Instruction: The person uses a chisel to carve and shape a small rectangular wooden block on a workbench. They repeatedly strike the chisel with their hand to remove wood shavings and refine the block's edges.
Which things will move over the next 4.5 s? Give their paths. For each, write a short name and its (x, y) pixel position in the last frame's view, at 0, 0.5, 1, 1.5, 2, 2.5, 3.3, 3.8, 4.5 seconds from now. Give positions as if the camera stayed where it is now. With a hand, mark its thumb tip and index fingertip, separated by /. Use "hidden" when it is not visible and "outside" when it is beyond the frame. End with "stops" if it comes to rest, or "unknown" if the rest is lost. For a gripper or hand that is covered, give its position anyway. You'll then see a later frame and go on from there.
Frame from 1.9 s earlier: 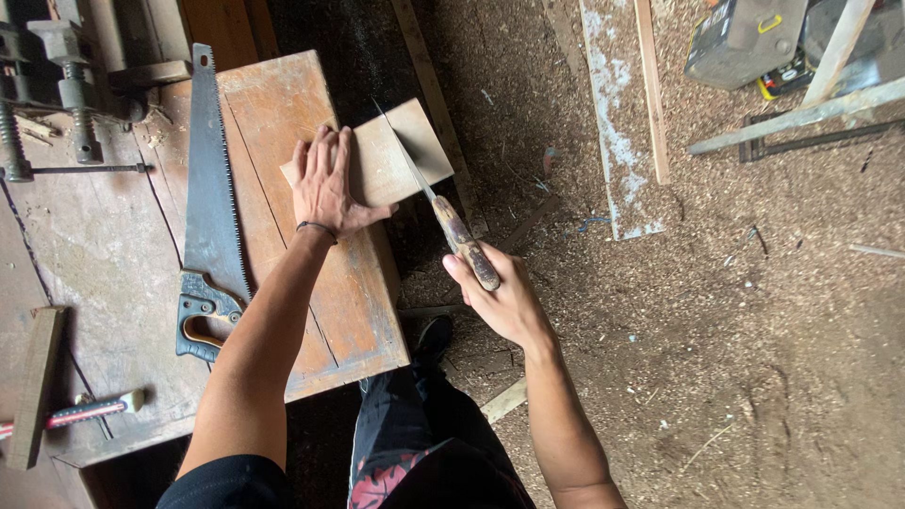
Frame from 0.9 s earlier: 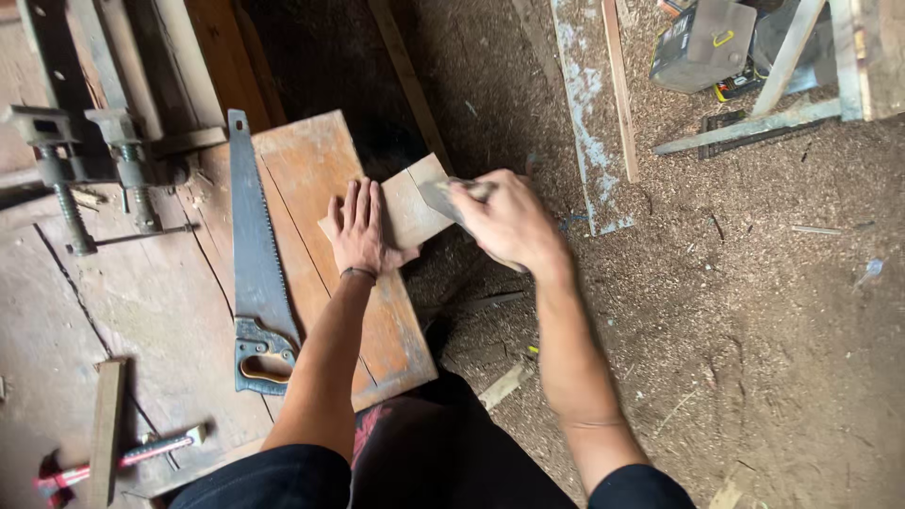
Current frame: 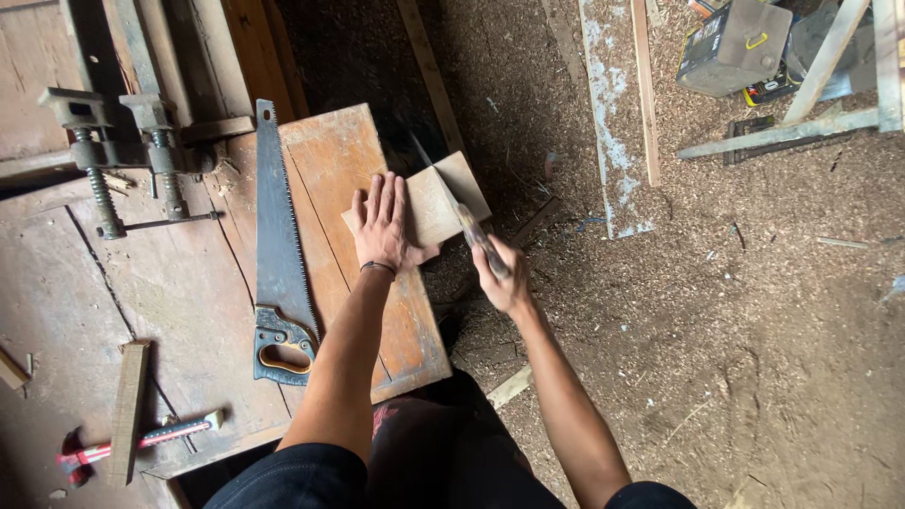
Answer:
hand saw with worn wooden handle: (461, 212) (495, 256) (478, 217) (483, 256) (489, 254) (475, 210) (459, 192) (465, 221) (503, 250)
right hand: (480, 247)/(480, 263) (524, 289)/(521, 303) (499, 223)/(497, 243) (503, 303)/(502, 316) (511, 290)/(504, 299) (482, 208)/(500, 222) (454, 185)/(468, 197) (481, 241)/(488, 252) (527, 266)/(537, 294)

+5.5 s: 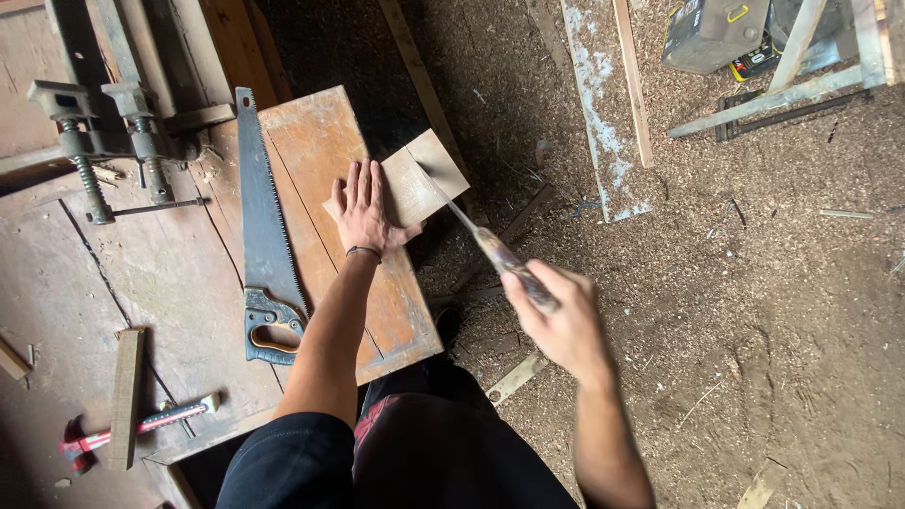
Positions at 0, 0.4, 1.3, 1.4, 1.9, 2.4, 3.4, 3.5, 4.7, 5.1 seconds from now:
hand saw with worn wooden handle: (482, 238) (448, 176) (487, 218) (511, 238) (459, 184) (456, 224) (459, 263) (466, 268) (431, 205) (454, 246)
small rectangular wooden block: (397, 188) (398, 190) (402, 185) (403, 186) (399, 192) (400, 215) stops
left hand: (428, 225)/(371, 162) (426, 228)/(372, 161) (431, 225)/(375, 159) (432, 227)/(377, 161) (426, 235)/(376, 165) (425, 248)/(374, 183) (421, 255)/(370, 189) (421, 254)/(369, 187) (417, 261)/(378, 186) (421, 255)/(377, 184)
right hand: (510, 279)/(515, 294) (454, 169)/(465, 205) (522, 249)/(528, 265) (546, 268)/(550, 284) (475, 180)/(483, 209) (471, 239)/(476, 256) (485, 313)/(487, 320) (492, 317)/(493, 322) (432, 221)/(439, 233) (476, 293)/(474, 301)

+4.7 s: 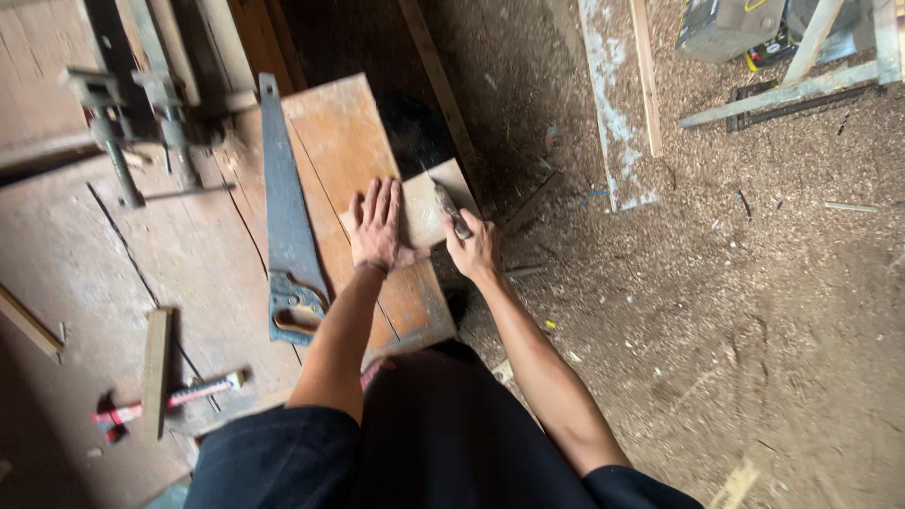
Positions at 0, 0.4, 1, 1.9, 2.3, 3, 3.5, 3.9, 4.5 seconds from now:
hand saw with worn wooden handle: (445, 201) (469, 242) (475, 227) (465, 233) (476, 243) (482, 252) (507, 277) (501, 257) (509, 252)
left hand: (431, 256)/(393, 182) (435, 251)/(392, 181) (436, 251)/(391, 180) (442, 263)/(409, 185) (442, 258)/(406, 183) (438, 241)/(383, 175) (441, 246)/(395, 176) (439, 234)/(378, 175) (433, 251)/(391, 178)
right hand: (446, 217)/(453, 229) (491, 290)/(488, 297) (496, 237)/(499, 257) (476, 281)/(479, 289) (492, 290)/(495, 299) (504, 302)/(508, 303) (541, 325)/(540, 330) (527, 301)/(529, 310) (537, 283)/(537, 291)

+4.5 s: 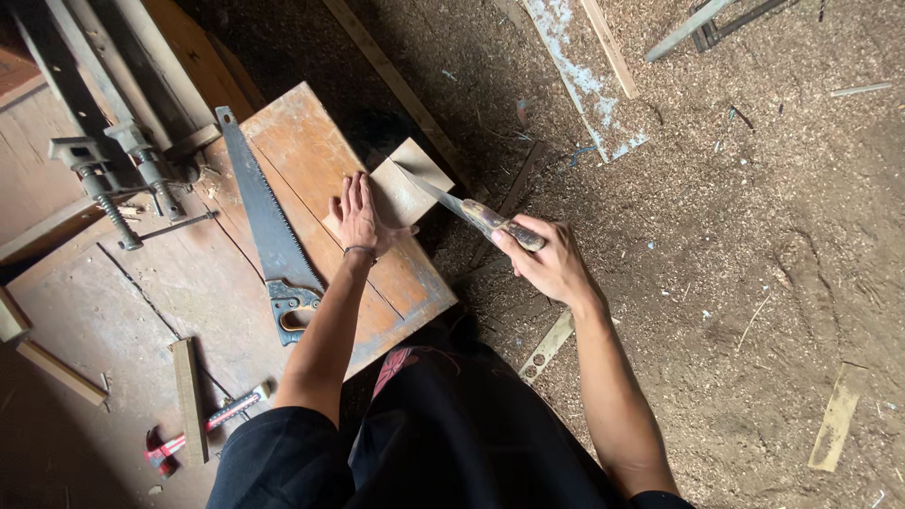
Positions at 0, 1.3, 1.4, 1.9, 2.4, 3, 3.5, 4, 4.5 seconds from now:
hand saw with worn wooden handle: (467, 211) (461, 219) (461, 223) (471, 215) (457, 209) (456, 200) (426, 181) (429, 186) (463, 238)
right hand: (497, 235)/(504, 245) (496, 260)/(502, 270) (492, 262)/(499, 274) (510, 241)/(519, 257) (487, 239)/(495, 249) (481, 213)/(490, 229) (433, 169)/(458, 205) (434, 185)/(448, 191) (490, 281)/(490, 285)

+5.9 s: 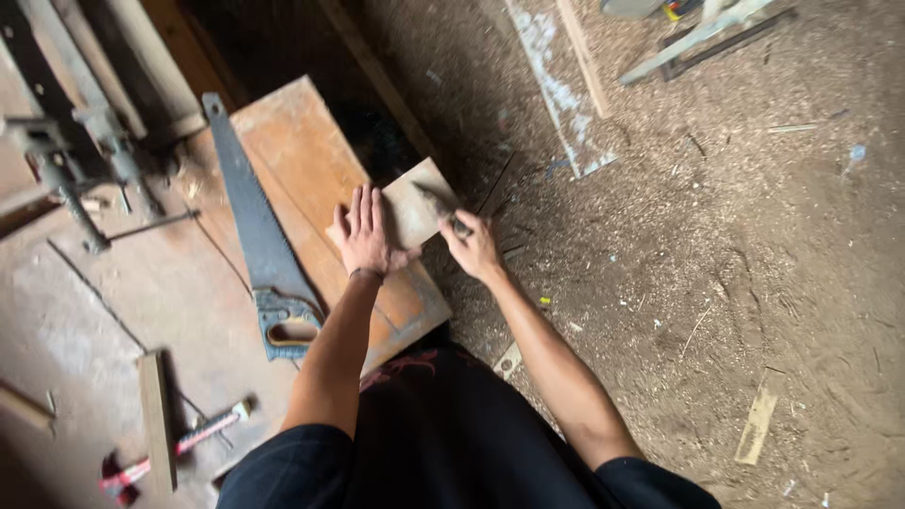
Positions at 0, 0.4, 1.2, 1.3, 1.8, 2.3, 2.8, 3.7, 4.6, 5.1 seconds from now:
hand saw with worn wooden handle: (441, 209) (440, 214) (453, 214) (457, 212) (493, 229) (438, 208) (443, 227) (474, 223) (462, 212) (484, 215)
left hand: (421, 249)/(372, 187) (424, 249)/(378, 184) (426, 243)/(372, 183) (424, 244)/(372, 185) (425, 244)/(372, 185) (421, 242)/(368, 185) (422, 240)/(368, 183) (429, 248)/(377, 185) (433, 237)/(372, 184) (433, 234)/(375, 178)
right hand: (442, 223)/(448, 229) (448, 242)/(453, 242) (475, 243)/(477, 249) (478, 242)/(480, 241) (518, 255)/(531, 278) (444, 219)/(453, 233) (469, 268)/(467, 269) (491, 241)/(495, 240) (484, 234)/(486, 242) (508, 215)/(514, 241)

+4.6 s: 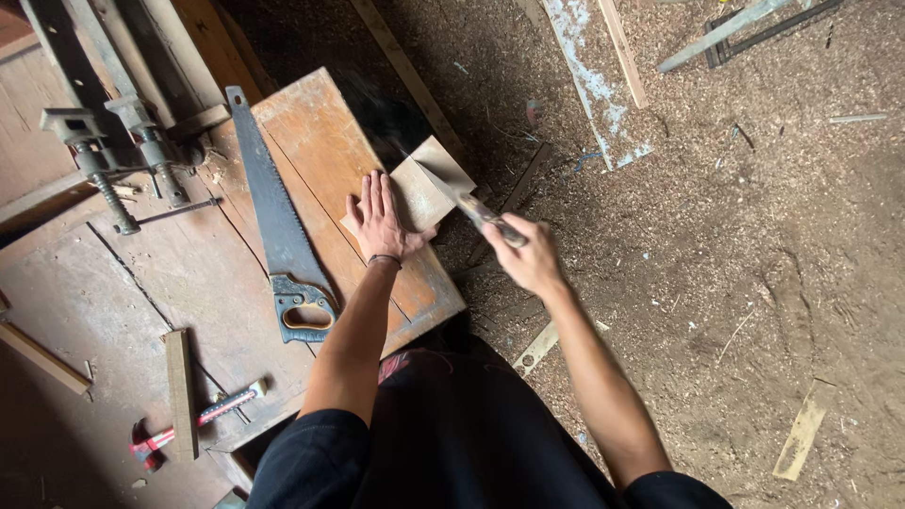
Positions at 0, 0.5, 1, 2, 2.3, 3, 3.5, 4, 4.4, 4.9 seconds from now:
hand saw with worn wooden handle: (467, 204) (487, 206) (455, 190) (453, 219) (448, 221) (449, 222) (490, 280) (493, 283) (460, 232) (476, 246)
small rectangular wooden block: (409, 195) (409, 195) (411, 192) (412, 204) (408, 201) (406, 202) (409, 202) (404, 198) (402, 197) (390, 191)
left hand: (440, 229)/(380, 174) (440, 226)/(383, 168) (441, 226)/(383, 169) (437, 246)/(391, 175) (436, 242)/(385, 179) (434, 240)/(383, 174) (440, 244)/(383, 173) (439, 238)/(375, 175) (437, 234)/(372, 177) (415, 215)/(399, 179)
right hand: (488, 227)/(492, 234) (510, 206)/(517, 234) (466, 206)/(470, 217) (470, 261)/(474, 253) (458, 269)/(471, 282) (462, 270)/(465, 281) (514, 336)/(519, 347) (521, 338)/(523, 345) (483, 283)/(487, 291) (507, 301)/(512, 308)

